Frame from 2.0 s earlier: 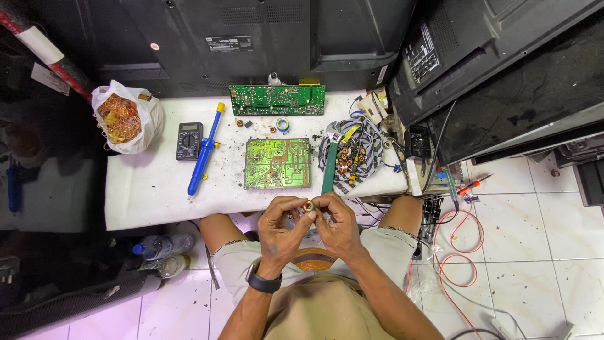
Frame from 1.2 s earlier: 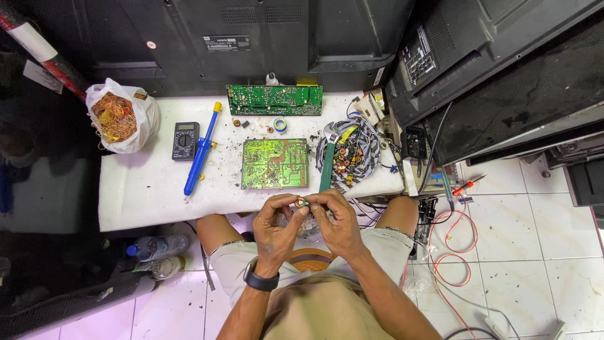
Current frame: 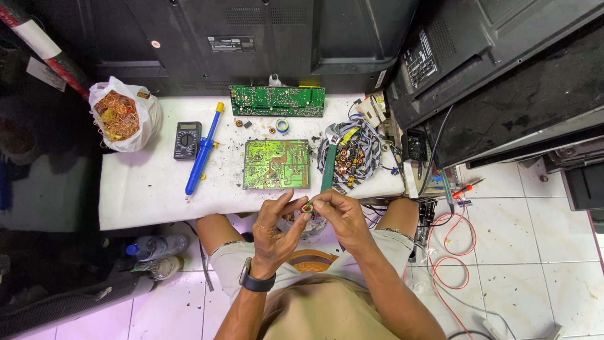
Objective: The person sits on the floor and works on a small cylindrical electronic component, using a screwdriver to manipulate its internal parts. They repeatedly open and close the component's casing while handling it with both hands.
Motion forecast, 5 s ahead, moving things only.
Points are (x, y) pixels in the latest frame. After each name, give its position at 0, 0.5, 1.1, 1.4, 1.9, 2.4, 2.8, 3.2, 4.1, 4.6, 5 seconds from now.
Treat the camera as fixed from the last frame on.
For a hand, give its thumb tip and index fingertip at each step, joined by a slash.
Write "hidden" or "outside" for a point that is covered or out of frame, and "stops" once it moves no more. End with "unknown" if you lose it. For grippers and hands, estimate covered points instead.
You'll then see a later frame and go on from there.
small copper-wound ring coil: (308, 208) (300, 198) (277, 179) (298, 180) (292, 177) (288, 173) (291, 176) (291, 181) (295, 184) (299, 190) (301, 192)
yellow and black screwdriver: (354, 167) (354, 167) (354, 167) (356, 166) (358, 165) (382, 192) (352, 225) (351, 223) (362, 224) (368, 225) (364, 233)
left hand: (308, 215)/(293, 192) (299, 203)/(299, 186) (272, 187)/(280, 180) (293, 186)/(300, 179) (284, 183)/(296, 174) (280, 179)/(291, 171) (284, 181)/(294, 170) (285, 183)/(294, 172) (294, 191)/(292, 176) (306, 199)/(292, 184) (307, 200)/(291, 182)
right hand: (315, 203)/(310, 206) (307, 206)/(302, 203) (313, 208)/(307, 199) (350, 165)/(351, 160) (355, 158)/(356, 154) (357, 184)/(350, 183) (322, 207)/(318, 198) (319, 204)/(316, 200) (330, 209)/(324, 205) (342, 211)/(336, 206) (333, 215)/(328, 211)

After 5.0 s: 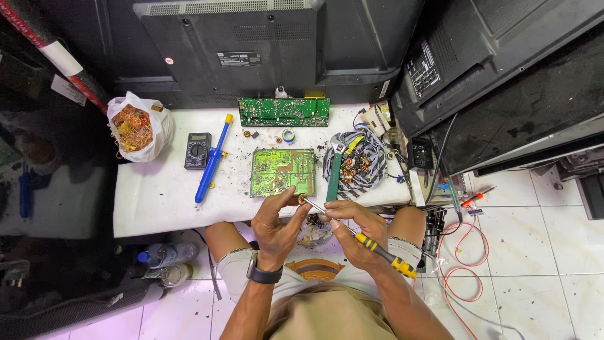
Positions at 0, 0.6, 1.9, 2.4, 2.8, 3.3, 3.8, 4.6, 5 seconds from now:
small copper-wound ring coil: (302, 198) (302, 200) (298, 204) (297, 202) (308, 207) (306, 208) (308, 207) stops
yellow and black screwdriver: (362, 238) (361, 235) (352, 251) (348, 248) (359, 240) (337, 231) (341, 230) (356, 226) (351, 229)
left hand: (308, 206)/(293, 189) (306, 205)/(299, 196) (302, 211)/(293, 202) (300, 207)/(291, 199) (314, 212)/(302, 202) (309, 211)/(299, 208) (308, 211)/(305, 207) (314, 216)/(308, 203) (316, 217)/(305, 206)
right hand: (332, 220)/(328, 216) (330, 218)/(324, 215) (327, 232)/(319, 226) (326, 232)/(318, 222) (345, 217)/(340, 206) (310, 213)/(312, 204) (312, 207)/(315, 211) (320, 211)/(320, 216) (321, 209)/(321, 217)

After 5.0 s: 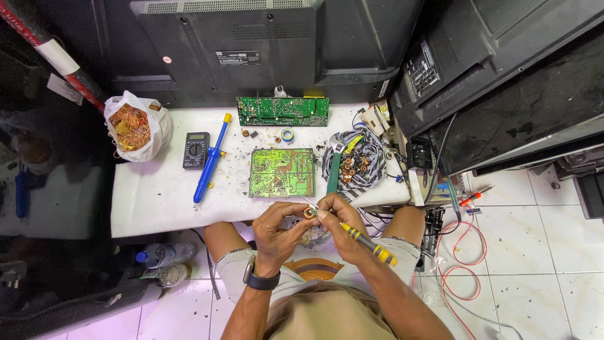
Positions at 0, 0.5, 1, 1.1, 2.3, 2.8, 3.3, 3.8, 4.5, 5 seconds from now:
small copper-wound ring coil: (310, 212) (308, 214) (309, 216) (309, 215) (296, 206) (292, 200) (295, 204) (296, 208) (292, 207) (287, 204)
yellow and black screwdriver: (351, 230) (343, 233) (347, 235) (349, 234) (345, 159) (330, 148) stops
left hand: (316, 218)/(305, 207) (314, 218)/(303, 207) (315, 221)/(306, 209) (316, 221)/(305, 209) (306, 212)/(293, 201) (301, 203)/(288, 194) (301, 208)/(291, 198) (304, 213)/(291, 205) (299, 211)/(291, 202) (297, 208)/(288, 200)
right hand: (321, 210)/(321, 218) (317, 212)/(315, 212) (319, 218)/(317, 217) (320, 215)/(317, 217) (345, 172)/(349, 159) (322, 187)/(319, 177) (305, 209)/(298, 206) (307, 212)/(306, 204) (327, 201)/(323, 207) (363, 202)/(359, 186)

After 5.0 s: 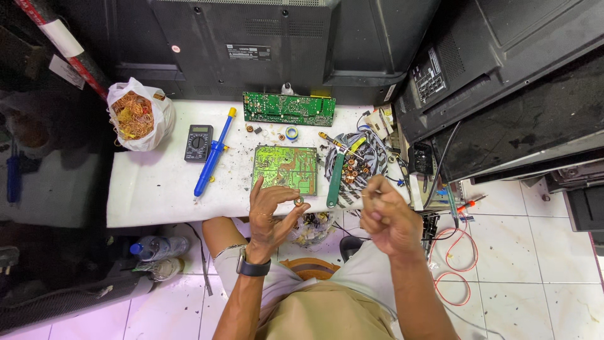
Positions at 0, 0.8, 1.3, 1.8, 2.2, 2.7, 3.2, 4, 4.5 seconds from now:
small copper-wound ring coil: (298, 201) (309, 208) (311, 201) (311, 205) (306, 199) stops
left hand: (307, 205)/(299, 197) (316, 211)/(311, 202) (315, 210)/(310, 193) (313, 210)/(313, 199) (309, 204)/(308, 195) (307, 202)/(307, 193) (307, 204)/(305, 195) stops
right hand: (375, 203)/(371, 186) (314, 206)/(315, 201) (319, 196)/(315, 198) (321, 204)/(318, 202) (316, 209)/(313, 207) (319, 206)/(315, 204) (314, 205)/(311, 202) (313, 203)/(312, 200) (315, 193)/(315, 192)

